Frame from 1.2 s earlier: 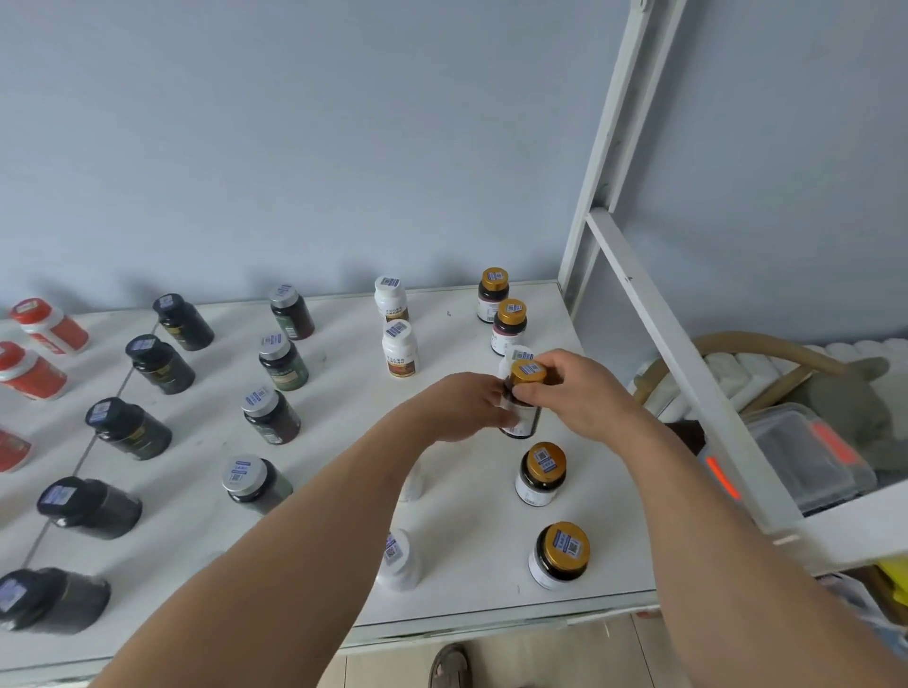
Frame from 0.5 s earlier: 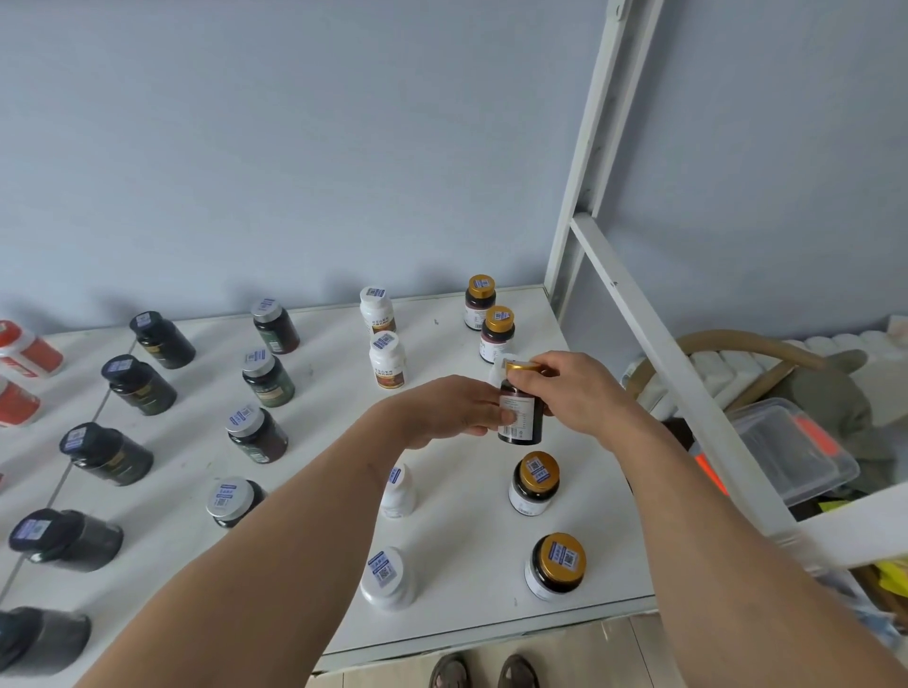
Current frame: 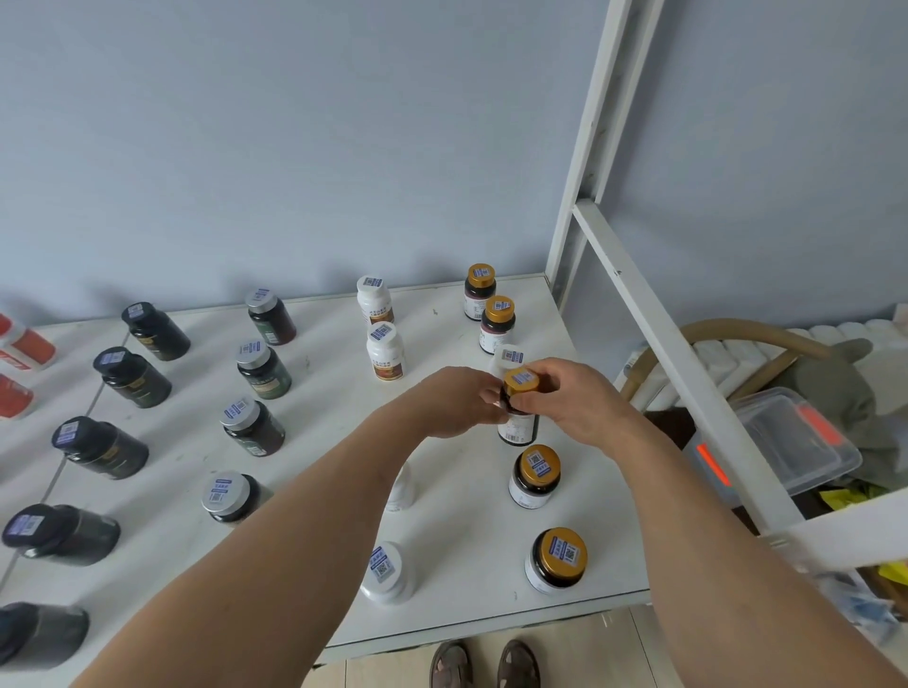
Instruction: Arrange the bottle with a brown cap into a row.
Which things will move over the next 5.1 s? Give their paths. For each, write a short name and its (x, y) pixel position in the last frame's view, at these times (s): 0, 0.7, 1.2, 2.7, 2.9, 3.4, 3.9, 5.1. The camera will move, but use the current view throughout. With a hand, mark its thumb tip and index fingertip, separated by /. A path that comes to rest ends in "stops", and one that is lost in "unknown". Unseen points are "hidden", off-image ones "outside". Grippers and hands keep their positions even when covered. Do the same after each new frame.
white bottle with orange label: (506, 362) (506, 369) (497, 344) (460, 378) (439, 390) (406, 390) (388, 403) (390, 409)
left hand: (508, 412)/(508, 395) (484, 393)/(476, 364) (493, 369)/(493, 354) (412, 373)/(400, 382) (384, 388)/(372, 396) (358, 379)/(347, 387) (360, 377)/(353, 378) (491, 326)/(485, 327)
right hand: (512, 395)/(515, 374) (496, 372)/(502, 340) (488, 319)/(505, 320) (447, 370)/(457, 342) (424, 382)/(434, 357) (390, 385)/(403, 357) (376, 403)/(389, 370) (482, 292)/(492, 290)

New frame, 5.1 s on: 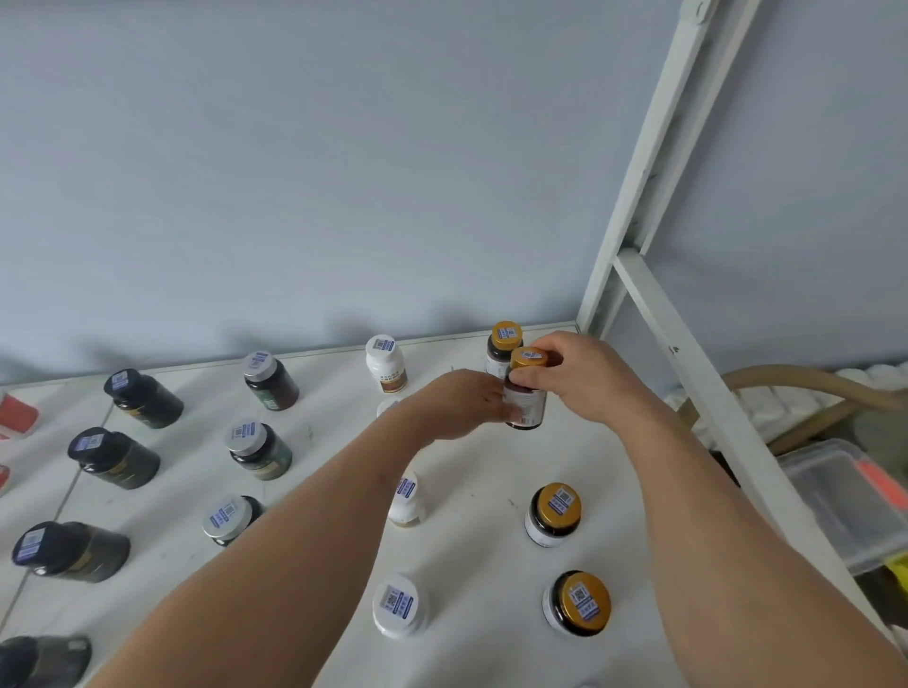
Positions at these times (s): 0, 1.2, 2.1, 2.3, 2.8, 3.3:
dark bottle with brown cap: (526, 387) (525, 418) stops
left hand: (521, 406)/(513, 400) (497, 397)/(488, 372) (502, 374)/(505, 357) (503, 380)/(507, 362) (504, 374)/(505, 355) (488, 368)/(482, 340)
right hand: (511, 370)/(522, 364) (511, 428)/(519, 385) (492, 316)/(497, 319) (495, 318)/(497, 324) (502, 316)/(504, 314) (501, 355)/(504, 321)

